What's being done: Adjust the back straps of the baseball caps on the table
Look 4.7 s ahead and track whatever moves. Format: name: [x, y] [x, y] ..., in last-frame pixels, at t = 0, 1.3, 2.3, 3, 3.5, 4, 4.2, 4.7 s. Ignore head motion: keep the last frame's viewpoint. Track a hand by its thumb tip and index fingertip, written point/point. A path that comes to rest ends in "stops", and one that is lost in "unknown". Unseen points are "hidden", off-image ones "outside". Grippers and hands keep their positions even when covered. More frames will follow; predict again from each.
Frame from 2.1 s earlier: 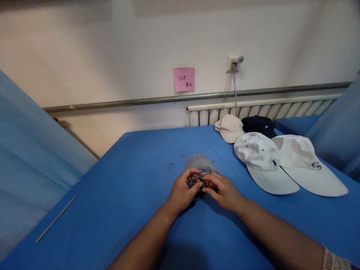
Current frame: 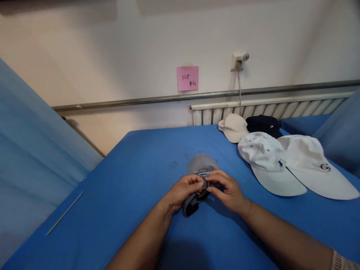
left hand: [205, 185]/[203, 189] [208, 184]/[204, 188] [208, 185]/[205, 188] [210, 187]/[204, 187] [210, 187]/[206, 184] [209, 191]/[207, 190] [209, 189]/[206, 185] [209, 192]/[208, 188]
right hand: [208, 189]/[205, 182] [208, 191]/[205, 183] [210, 190]/[208, 187] [207, 193]/[210, 189] [210, 186]/[208, 185] [214, 180]/[217, 179] [216, 178]/[219, 177] [216, 178]/[219, 178]

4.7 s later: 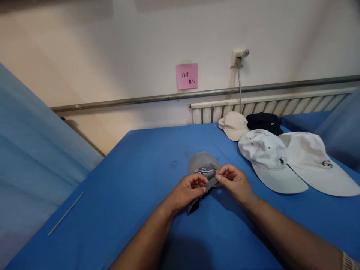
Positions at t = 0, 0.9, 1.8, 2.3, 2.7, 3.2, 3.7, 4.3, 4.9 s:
left hand: [209, 191]/[208, 187] [207, 187]/[204, 190] [205, 186]/[203, 181] [206, 182]/[205, 181] [208, 185]/[203, 188] [206, 183]/[202, 186] [209, 190]/[202, 191] [208, 182]/[203, 188] [206, 180]/[205, 184]
right hand: [217, 176]/[220, 176] [210, 190]/[208, 181] [207, 195]/[208, 188] [209, 189]/[210, 182] [207, 191]/[208, 184] [207, 190]/[207, 183] [206, 192]/[206, 186] [206, 192]/[207, 185] [207, 191]/[208, 184]

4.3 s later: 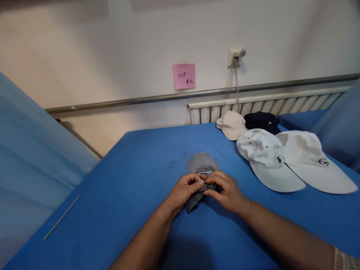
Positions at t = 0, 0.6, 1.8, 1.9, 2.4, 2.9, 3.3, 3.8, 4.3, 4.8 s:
left hand: [206, 182]/[202, 189] [204, 180]/[203, 185] [204, 188]/[202, 185] [206, 188]/[203, 185] [208, 188]/[202, 183] [207, 188]/[202, 184] [212, 193]/[206, 181] [208, 191]/[206, 187] [210, 188]/[208, 184] [209, 188]/[208, 183]
right hand: [205, 193]/[205, 186] [206, 191]/[206, 184] [208, 190]/[207, 182] [207, 190]/[206, 182] [206, 193]/[206, 184] [206, 190]/[206, 182] [211, 185]/[208, 184] [214, 182]/[214, 182] [214, 180]/[212, 175] [211, 187]/[208, 180]

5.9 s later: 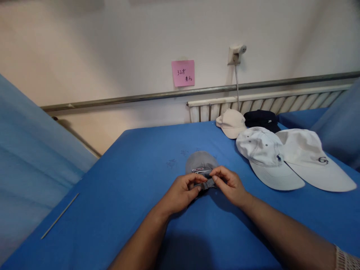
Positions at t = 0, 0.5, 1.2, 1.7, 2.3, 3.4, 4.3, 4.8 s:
gray baseball cap with white lettering: [202, 173] [203, 179] [205, 188] [205, 187] [203, 187] [209, 204] [221, 144] [222, 143]
left hand: [204, 189]/[209, 183] [204, 196]/[208, 195] [207, 204]/[209, 193] [206, 200]/[207, 198] [193, 182]/[198, 181] [194, 158]/[196, 168] [217, 121]/[218, 124] [217, 124]/[220, 126]
right hand: [214, 178]/[211, 177] [215, 174]/[212, 174] [212, 177]/[209, 176] [214, 172]/[211, 171] [217, 163]/[216, 160] [217, 170]/[206, 180] [231, 152]/[230, 153] [231, 156]/[232, 155]

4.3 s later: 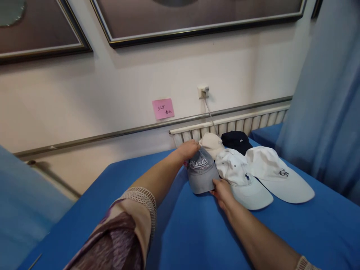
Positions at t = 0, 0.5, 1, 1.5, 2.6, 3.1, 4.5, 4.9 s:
left hand: [195, 150]/[198, 152] [197, 151]/[201, 152] [187, 182]/[191, 182] [184, 211]/[189, 211] [185, 214]/[191, 211] [176, 201]/[169, 180] [168, 177]/[148, 159] [171, 180]/[155, 162]
right hand: [211, 178]/[211, 179] [211, 182]/[213, 181] [214, 183]/[215, 180] [209, 191]/[208, 186] [206, 215]/[200, 210] [211, 196]/[216, 173] [212, 167]/[219, 142] [213, 167]/[216, 144]

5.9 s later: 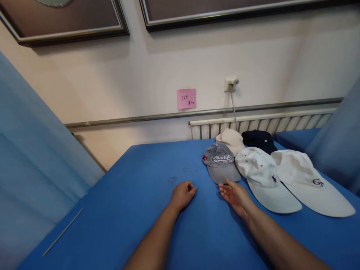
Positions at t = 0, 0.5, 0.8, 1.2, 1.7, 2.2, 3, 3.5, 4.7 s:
gray baseball cap with white lettering: [220, 163] [221, 162] [210, 167] [206, 189] [205, 185] [218, 180] [221, 181] stops
left hand: [196, 188]/[194, 192] [196, 189]/[197, 189] [188, 176]/[193, 177] [185, 176]/[189, 175] [183, 174]/[188, 173] [194, 184]/[194, 180] [195, 182]/[193, 180] [196, 184]/[194, 178] [205, 187]/[202, 193]
right hand: [224, 179]/[225, 183] [228, 175]/[232, 177] [227, 175]/[226, 175] [231, 172]/[230, 171] [203, 204]/[195, 195] [220, 182]/[217, 176] [207, 198]/[205, 195] [207, 196]/[206, 196] [207, 195]/[209, 196]

